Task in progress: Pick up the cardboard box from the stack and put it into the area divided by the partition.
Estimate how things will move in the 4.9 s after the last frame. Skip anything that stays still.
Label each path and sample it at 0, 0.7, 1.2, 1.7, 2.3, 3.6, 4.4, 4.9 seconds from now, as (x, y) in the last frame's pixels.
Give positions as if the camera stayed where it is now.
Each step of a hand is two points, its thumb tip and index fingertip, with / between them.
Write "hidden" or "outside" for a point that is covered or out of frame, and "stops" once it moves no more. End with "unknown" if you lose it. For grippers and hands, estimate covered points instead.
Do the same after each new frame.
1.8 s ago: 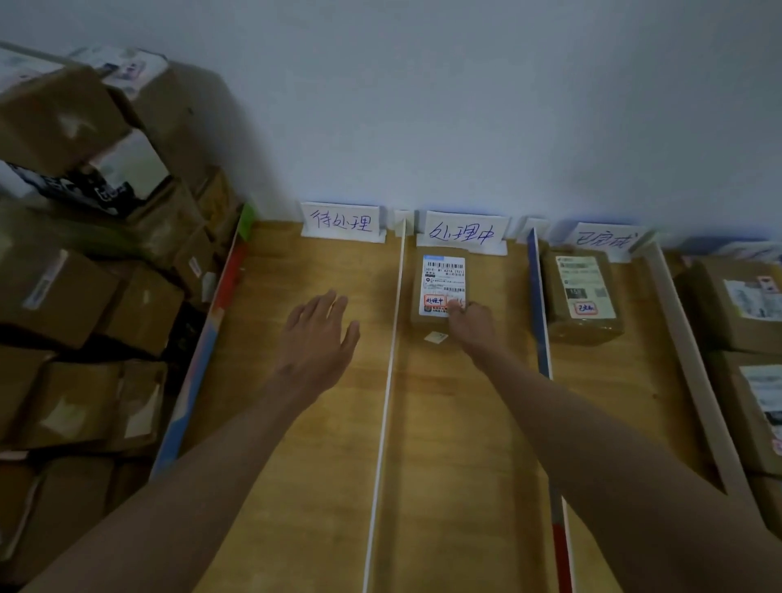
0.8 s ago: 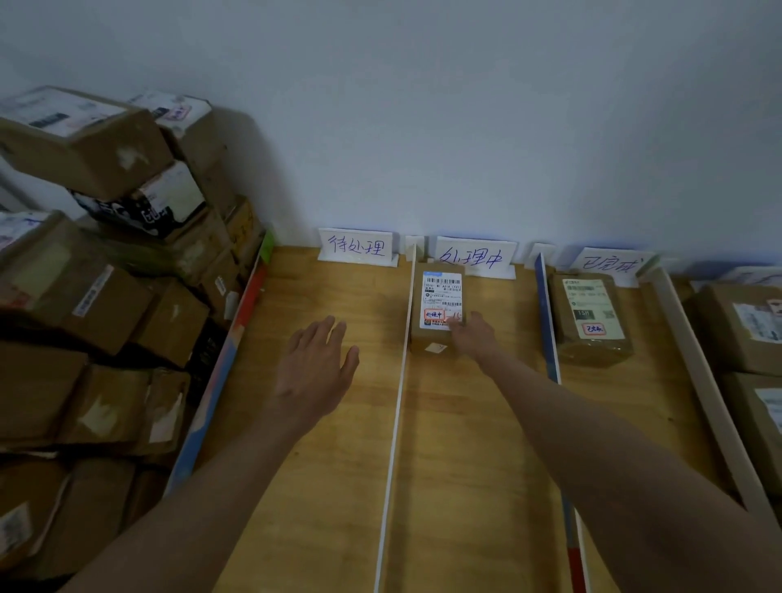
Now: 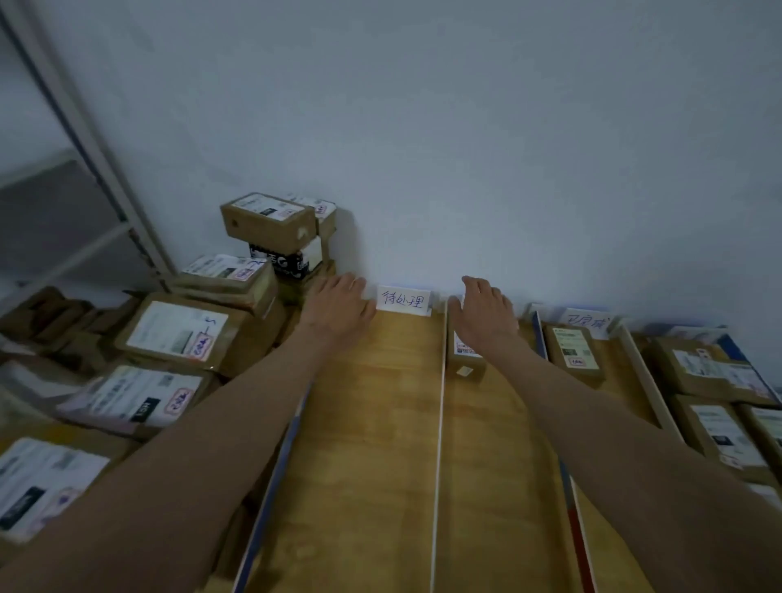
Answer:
flat cardboard box marked 7: (226, 279) (226, 279) (226, 272) (233, 259) (275, 251) (405, 362) (417, 340) (420, 338)
left hand: (371, 298)/(361, 283) (203, 278)/(200, 266) (191, 260)/(183, 255) (219, 266)/(196, 240) (243, 272)/(223, 211) (392, 379)/(381, 359) (408, 348)/(402, 340) (406, 341)/(398, 335)
right hand: (455, 296)/(467, 279) (294, 279)/(314, 266) (251, 259)/(271, 262) (260, 250)/(262, 254) (301, 247)/(319, 258) (426, 370)/(433, 382) (465, 355)/(470, 346) (473, 356)/(480, 348)

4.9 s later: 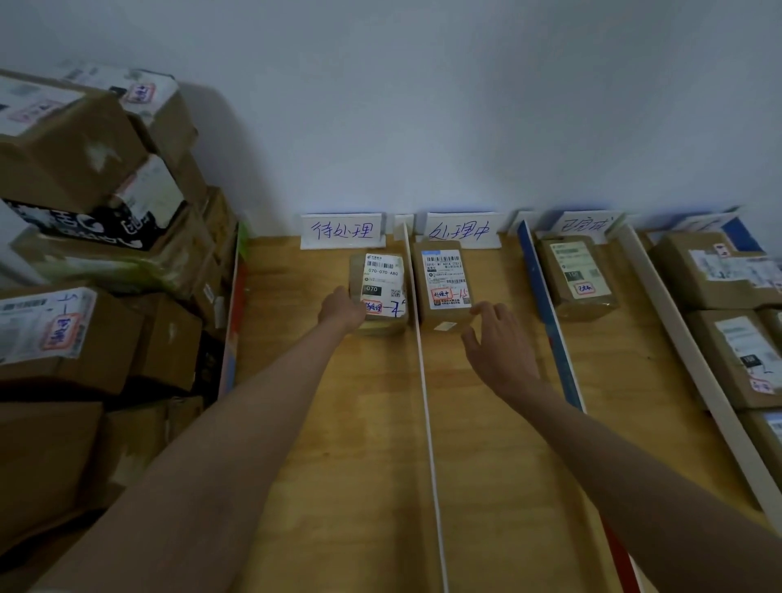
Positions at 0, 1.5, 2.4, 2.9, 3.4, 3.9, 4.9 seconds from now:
tall cardboard box marked 5: (55, 336) (55, 336) outside (177, 362) (436, 457) (754, 588) (778, 375)
left hand: (362, 304)/(347, 293) outside outside outside (332, 592)/(322, 493) outside/(663, 581) (759, 389)/(709, 352)
right hand: (467, 324)/(473, 306) outside outside outside/(145, 579) outside outside outside

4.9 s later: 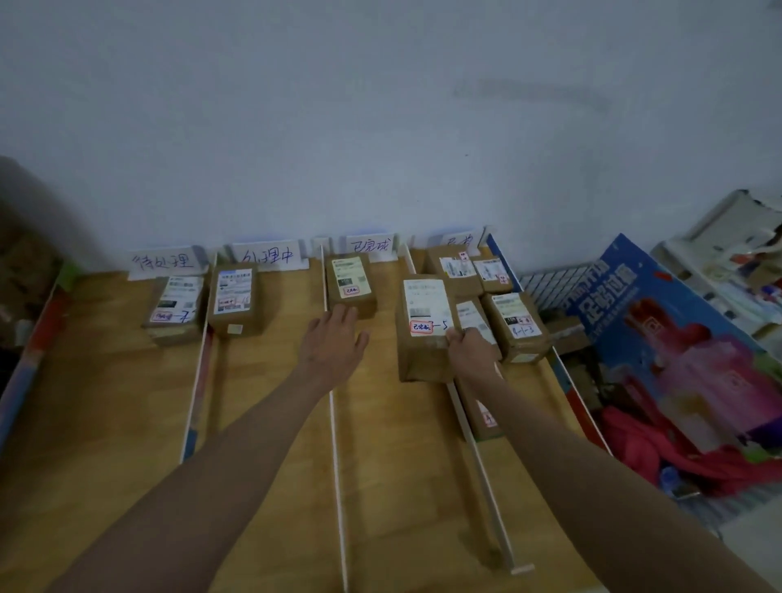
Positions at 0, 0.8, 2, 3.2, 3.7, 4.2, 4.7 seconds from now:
tall cardboard box marked 5: (428, 328) (395, 280) stops
left hand: (366, 328)/(354, 311) (359, 304)/(346, 295) (308, 311)/(287, 295) outside outside unknown
right hand: (453, 326)/(456, 339) (410, 277)/(417, 287) (369, 279)/(373, 254) outside outside unknown

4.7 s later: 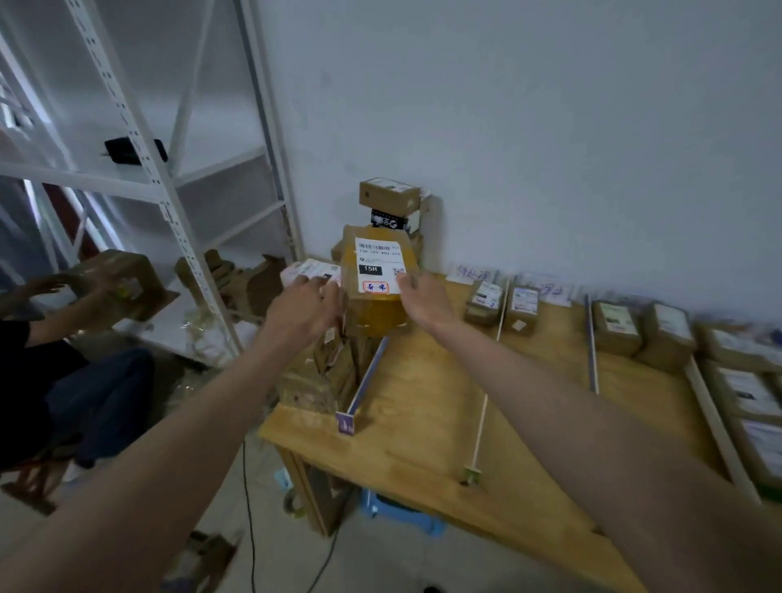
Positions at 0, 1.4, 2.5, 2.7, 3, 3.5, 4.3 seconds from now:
yellow-taped cardboard box: (379, 276) outside outside outside outside stops
left hand: (333, 279)/(327, 292) outside outside outside outside (770, 388)/(728, 365) (503, 394)/(472, 387)
right hand: (401, 268)/(406, 281) outside outside outside outside outside (567, 361)/(553, 342)

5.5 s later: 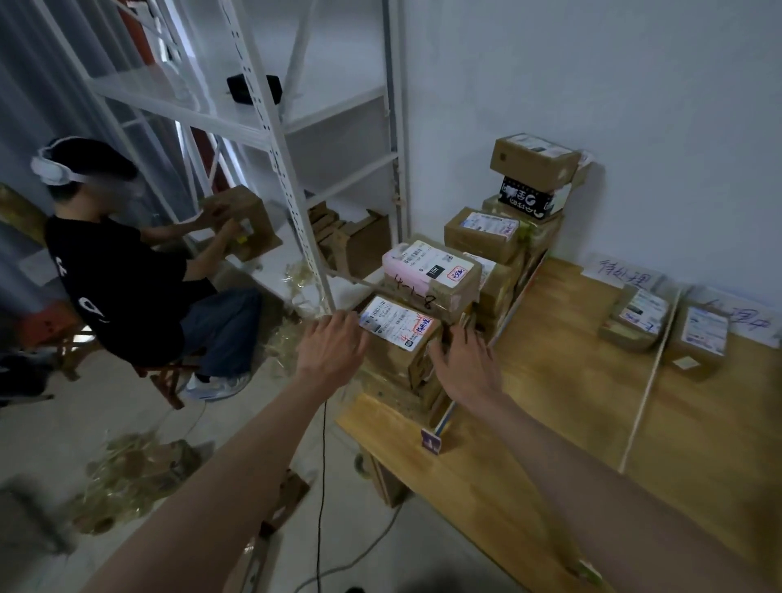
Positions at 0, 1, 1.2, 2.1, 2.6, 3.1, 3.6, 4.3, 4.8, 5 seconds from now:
cardboard box with densely printed label and small side sticker: (397, 336) (381, 351) (385, 362) (529, 432) (596, 409) (586, 352) (579, 305) (591, 295) stops
left hand: (368, 328)/(356, 316) (352, 318)/(359, 302) (362, 320)/(374, 306) (510, 421)/(498, 396) (585, 407)/(570, 387) (580, 348)/(569, 339) (571, 299)/(559, 299) (579, 287)/(565, 279) (599, 308)/(588, 292) (587, 322)/(574, 302)
right hand: (436, 338)/(449, 334) (406, 354)/(416, 359) (397, 369)/(412, 376) (533, 450)/(531, 455) (634, 430)/(628, 449) (669, 390)/(678, 385) (666, 333)/(675, 333) (666, 346)/(676, 340) (674, 330)/(686, 321) (671, 344)/(681, 331)

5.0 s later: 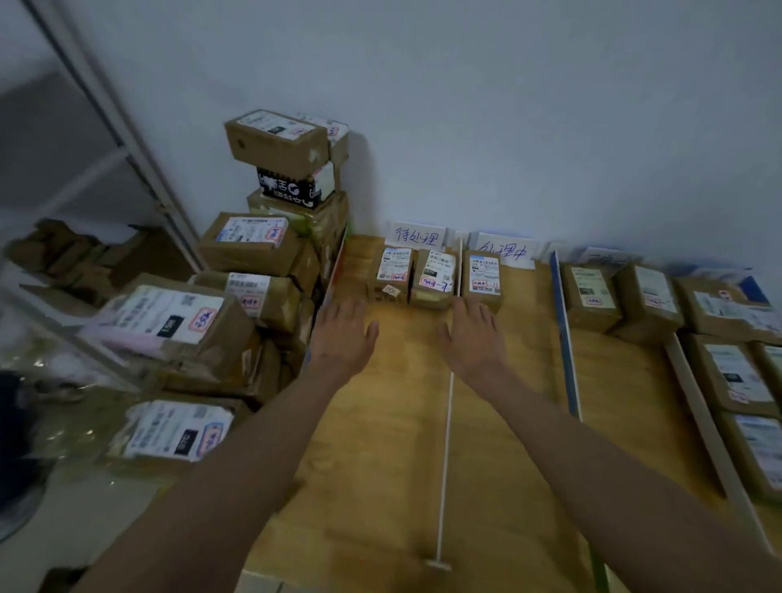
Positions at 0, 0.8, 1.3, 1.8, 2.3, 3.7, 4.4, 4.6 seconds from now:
cardboard box with pink and white label: (171, 325) (171, 325) (175, 332) (194, 270) (357, 323) (737, 492) (628, 370) (609, 362)
left hand: (374, 320)/(360, 300) (149, 312)/(132, 288) (133, 327)/(108, 303) (146, 253)/(127, 233) (301, 292)/(310, 299) (650, 458)/(628, 419) (594, 348)/(579, 327) (576, 342)/(560, 324)
right hand: (446, 322)/(452, 304) (262, 312)/(279, 296) (199, 298)/(212, 290) (215, 271)/(235, 275) (377, 336)/(387, 344) outside (664, 378)/(665, 384) (639, 368)/(643, 373)

